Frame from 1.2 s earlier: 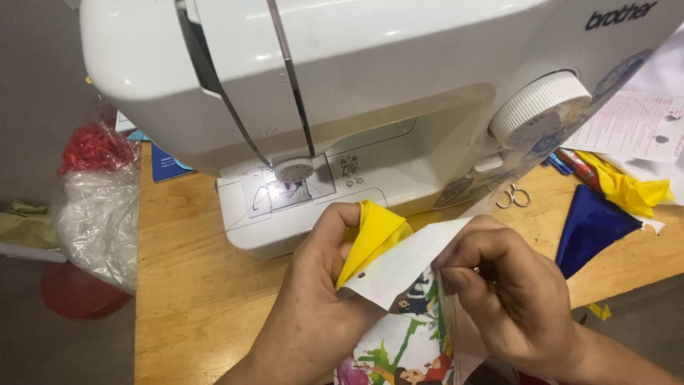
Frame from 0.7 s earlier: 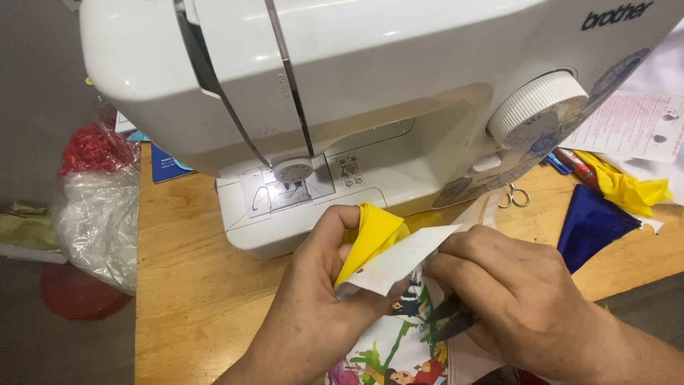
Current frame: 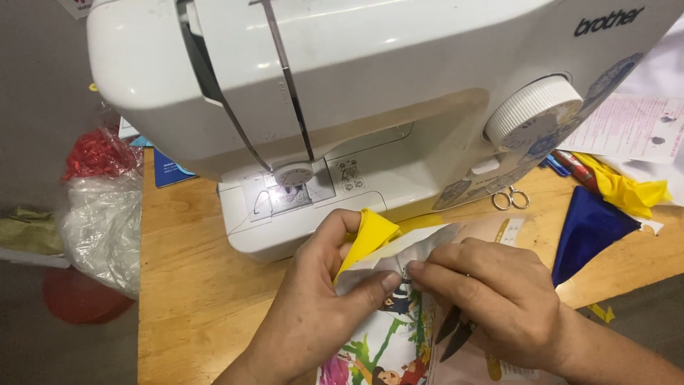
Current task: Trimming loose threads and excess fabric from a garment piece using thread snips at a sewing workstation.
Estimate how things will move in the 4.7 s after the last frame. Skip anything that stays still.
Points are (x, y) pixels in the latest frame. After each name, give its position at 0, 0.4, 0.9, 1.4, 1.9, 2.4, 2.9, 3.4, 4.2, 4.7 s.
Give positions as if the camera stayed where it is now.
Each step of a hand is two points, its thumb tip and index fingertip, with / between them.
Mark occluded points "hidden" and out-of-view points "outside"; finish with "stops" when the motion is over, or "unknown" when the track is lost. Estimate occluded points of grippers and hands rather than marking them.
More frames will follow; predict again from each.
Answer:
yellow fabric piece with printed paper backing: (406, 305) (407, 310) (415, 311) (405, 310) (406, 313) (410, 321) (411, 312) (407, 299) (405, 328) (399, 340)
black thread snips: (457, 327) (450, 320) (534, 296) (452, 314) (468, 333) (478, 340) (482, 323) (477, 247) (438, 258) (430, 278)
left hand: (401, 275)/(392, 237) (402, 274)/(389, 245) (395, 276)/(390, 247) (392, 276)/(381, 249) (409, 286)/(391, 241) (412, 309)/(404, 256) (418, 305)/(406, 254) (385, 299)/(366, 241) (369, 333)/(380, 350) (396, 336)/(393, 356)
right hand: (434, 284)/(415, 264) (440, 303)/(421, 278) (475, 286)/(444, 279) (430, 287)/(420, 273) (437, 309)/(422, 287) (457, 323)/(448, 321) (460, 319)/(459, 327) (440, 276)/(431, 241) (411, 293)/(401, 292) (398, 316)/(408, 306)

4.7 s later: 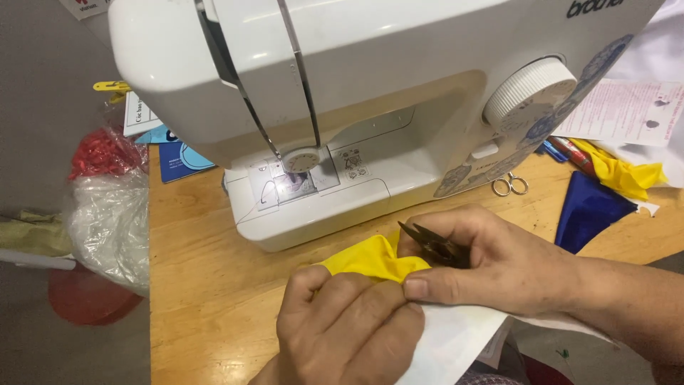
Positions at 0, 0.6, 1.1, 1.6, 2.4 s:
yellow fabric piece with printed paper backing: (411, 302) (404, 293) (399, 285) (413, 294) (407, 277)
black thread snips: (438, 246) (461, 270) (478, 275) (502, 263) (537, 315)
left hand: (410, 292)/(407, 313) (404, 291)/(389, 286) (380, 304)/(379, 333) (393, 306)/(388, 333) (374, 247)/(382, 260)
right hand: (409, 282)/(418, 274) (420, 306)/(421, 300) (465, 357)/(424, 262) (470, 367)/(423, 251) (454, 300)/(460, 284)

